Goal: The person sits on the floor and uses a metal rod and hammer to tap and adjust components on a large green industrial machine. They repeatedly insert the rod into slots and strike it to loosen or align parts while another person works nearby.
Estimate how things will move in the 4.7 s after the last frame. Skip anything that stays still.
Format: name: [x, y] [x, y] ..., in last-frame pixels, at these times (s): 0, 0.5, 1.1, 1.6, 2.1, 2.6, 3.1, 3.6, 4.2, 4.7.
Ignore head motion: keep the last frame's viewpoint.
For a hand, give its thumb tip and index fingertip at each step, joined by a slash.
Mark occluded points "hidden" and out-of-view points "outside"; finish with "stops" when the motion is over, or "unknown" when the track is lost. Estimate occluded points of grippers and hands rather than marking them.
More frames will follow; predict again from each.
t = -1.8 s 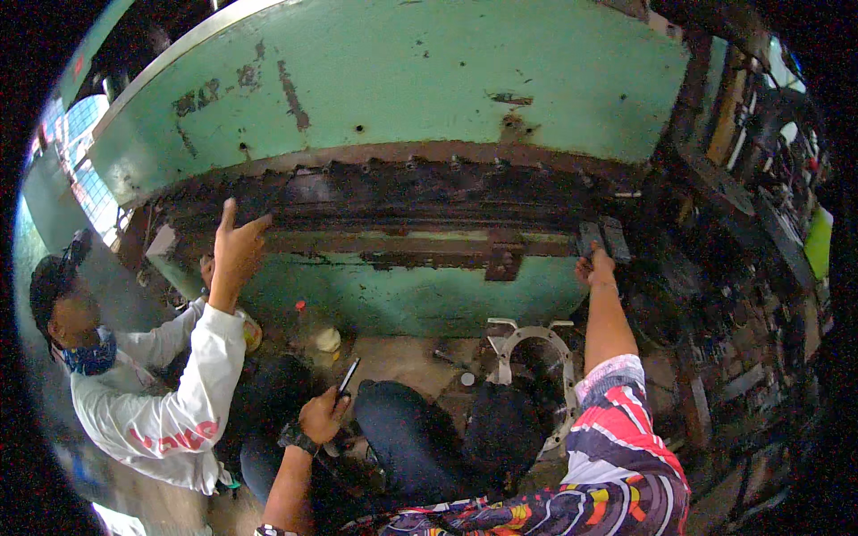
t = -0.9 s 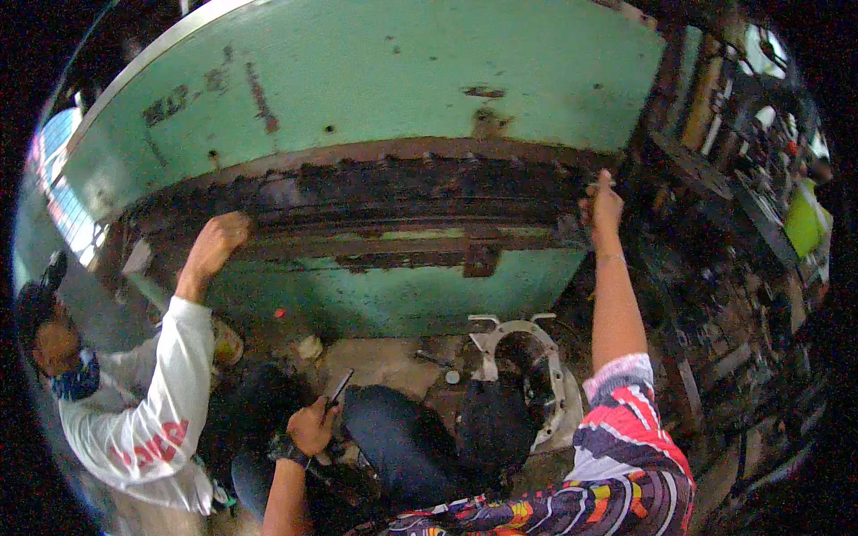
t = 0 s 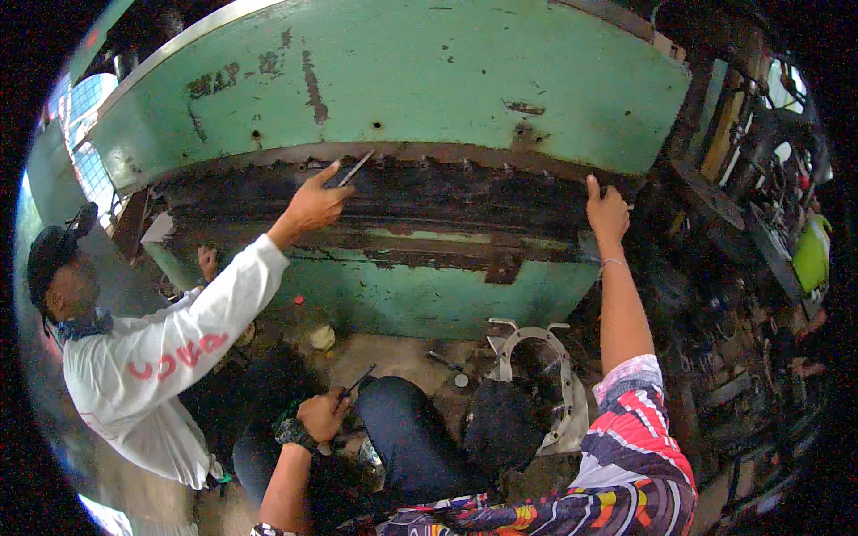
metal hex key rod: [355, 383] [373, 382] [381, 383] [375, 385] [380, 386] [388, 392] [365, 381] [353, 392] [378, 366] [427, 330]
left hand: [352, 403]/[346, 394] [359, 404]/[353, 393] [371, 403]/[363, 396] [363, 405]/[356, 398] [367, 407]/[361, 400] [375, 413]/[367, 405] [352, 402]/[345, 391] [342, 412]/[334, 407] [371, 389]/[360, 384] [421, 350]/[411, 353]
right hand: [602, 185]/[613, 197] [606, 192]/[608, 206] [592, 202]/[603, 205] [576, 190]/[584, 202] [550, 173]/[543, 197] [532, 186]/[544, 193] [636, 213]/[635, 213] [599, 214]/[607, 210] [620, 199]/[626, 203] [606, 210]/[606, 215]

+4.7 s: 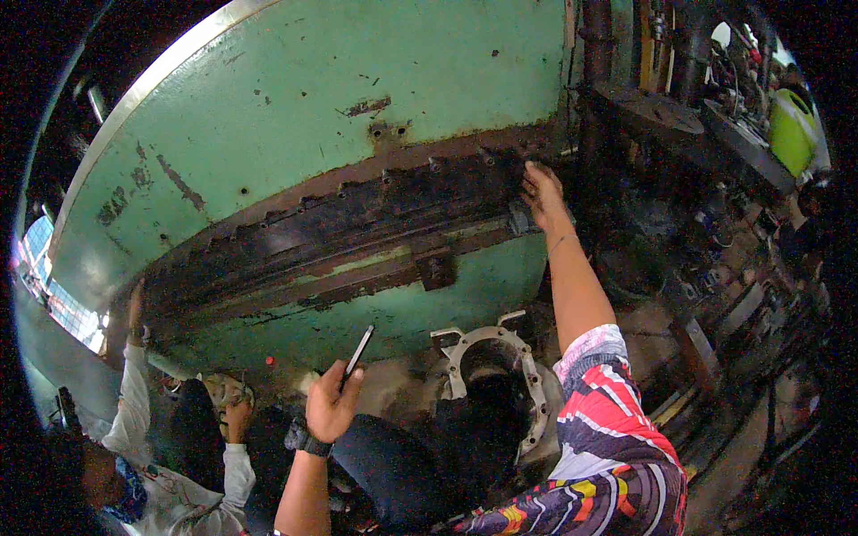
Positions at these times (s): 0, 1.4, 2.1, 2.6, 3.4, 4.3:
metal hex key rod: [358, 352] [514, 208] hidden hidden [388, 378] [367, 396]
left hand: [357, 375]/[351, 380] [473, 221]/[478, 190] [524, 174]/[520, 168] [523, 176]/[519, 174] [362, 381]/[368, 349] [351, 420]/[348, 403]
right hand: [525, 165]/[531, 170] [558, 171]/[527, 175] [557, 172]/[514, 168] [561, 177]/[515, 176] [535, 172]/[515, 182] [489, 191]/[491, 182]

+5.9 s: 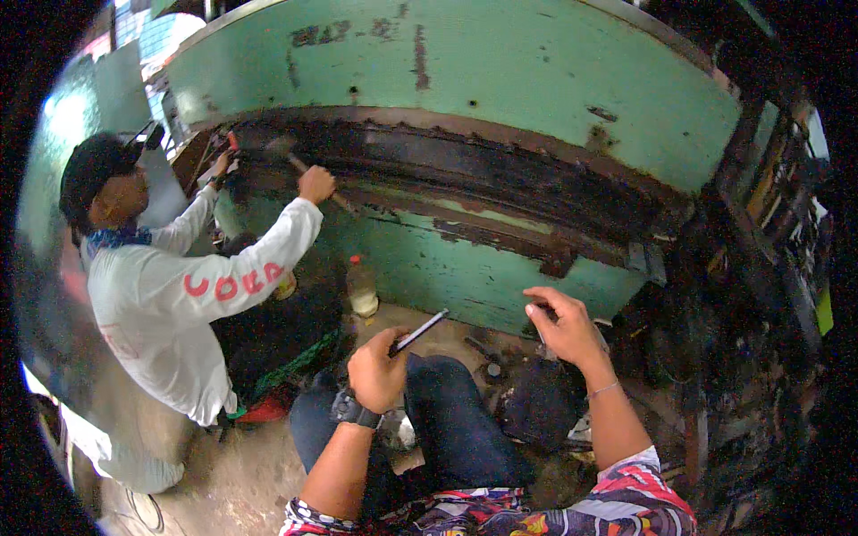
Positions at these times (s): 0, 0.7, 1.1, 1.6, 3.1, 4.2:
metal hex key rod: [418, 331] [434, 321] [438, 322] [433, 313] [452, 323] [520, 288]
left hand: [406, 350]/[402, 333] [425, 341]/[421, 330] [425, 346]/[417, 343] [406, 338]/[399, 331] [423, 346]/[416, 340] [478, 310]/[464, 301]
right hand: [532, 310]/[533, 293] [565, 291]/[563, 279] [541, 278]/[541, 265] [600, 266]/[601, 264] [635, 264]/[625, 275] [651, 193]/[646, 210]

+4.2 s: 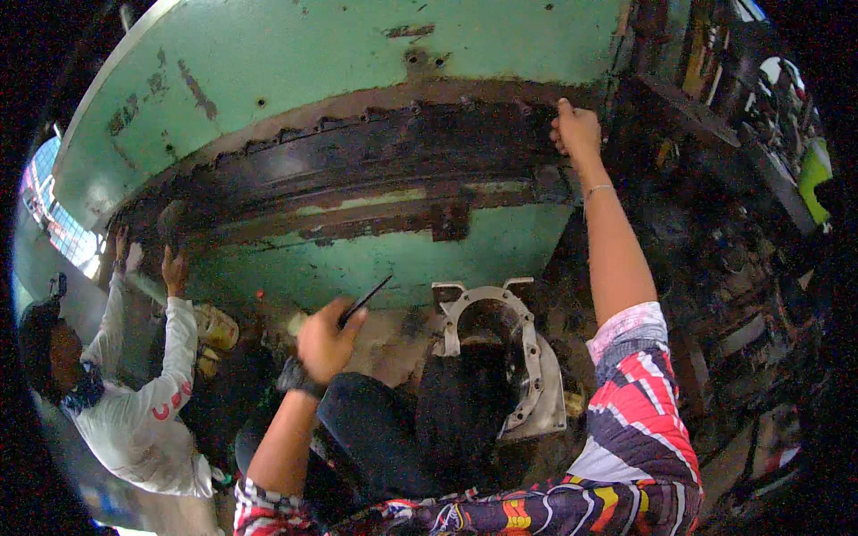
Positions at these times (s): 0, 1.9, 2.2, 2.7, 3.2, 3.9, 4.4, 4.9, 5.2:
metal hex key rod: [365, 300] [372, 239] stops
left hand: [364, 318]/[352, 310] [305, 320]/[301, 285] [228, 396]/[221, 367] [212, 441]/[203, 418] [234, 424]/[229, 401] [342, 391]/[342, 370] [325, 382]/[326, 369] [200, 339]/[190, 322] [178, 296]/[162, 290]
right hand: [555, 102]/[556, 125] [484, 141]/[499, 131] [499, 151]/[510, 145] [537, 147]/[543, 148] [546, 147]/[557, 148] [400, 181]/[397, 162] [410, 185]/[407, 165] [421, 206]/[424, 188] [482, 190]/[490, 168]

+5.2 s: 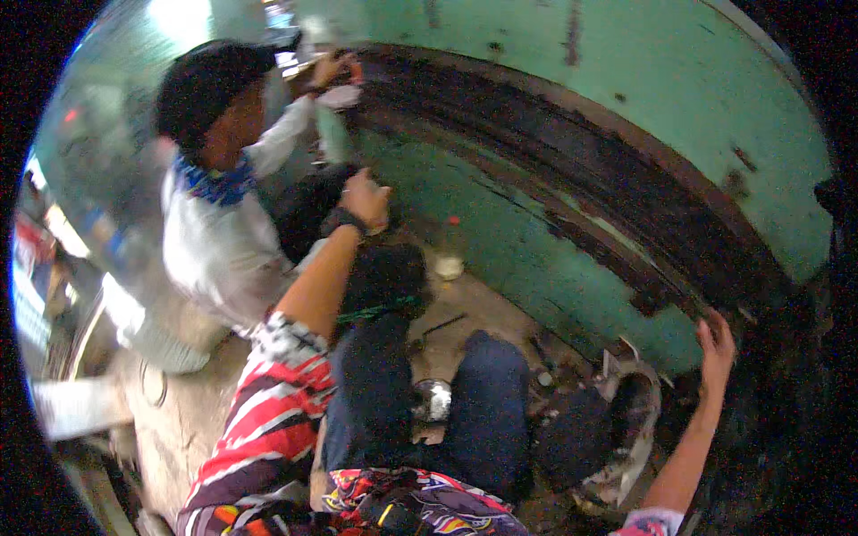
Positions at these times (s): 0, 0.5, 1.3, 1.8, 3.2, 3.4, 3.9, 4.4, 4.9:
short sledge hammer: hidden [436, 196] [742, 326] [745, 342] [744, 343] [756, 388] [751, 358] [750, 348] [746, 335]
left hand: [403, 197]/[385, 177] [397, 212]/[387, 195] [725, 372]/[727, 337] [459, 327]/[464, 309] [452, 329]/[461, 306] [418, 338]/[425, 316] [443, 334]/[448, 313] [450, 335]/[453, 315] [441, 333]/[444, 313]
right hand: [711, 338]/[719, 325] [701, 385]/[709, 375] [685, 393]/[693, 368] [728, 357]/[732, 355] [724, 365]/[728, 360] [739, 379]/[740, 381] [742, 376]/[743, 377] [734, 368]/[737, 369] [732, 354]/[732, 355]

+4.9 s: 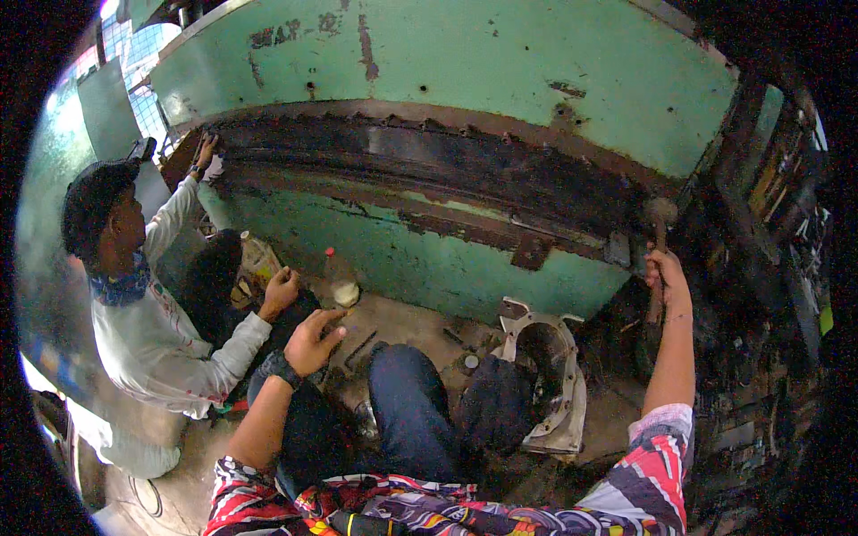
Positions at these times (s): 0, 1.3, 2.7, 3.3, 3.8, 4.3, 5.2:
short sledge hammer: [660, 229] [416, 281] [235, 360] [281, 333] [341, 330] [348, 333] [340, 333]
left hand: [341, 331]/[339, 313] [336, 247]/[390, 226] [179, 333]/[207, 317] [236, 305]/[268, 293] [305, 296]/[334, 292] [304, 301]/[336, 294] [301, 305]/[329, 301]
right hand: [652, 252]/[653, 253] [503, 319]/[502, 295] [639, 212]/[645, 212] [635, 183]/[631, 207] [638, 175]/[629, 192] [644, 212]/[662, 215] [643, 204]/[649, 205]

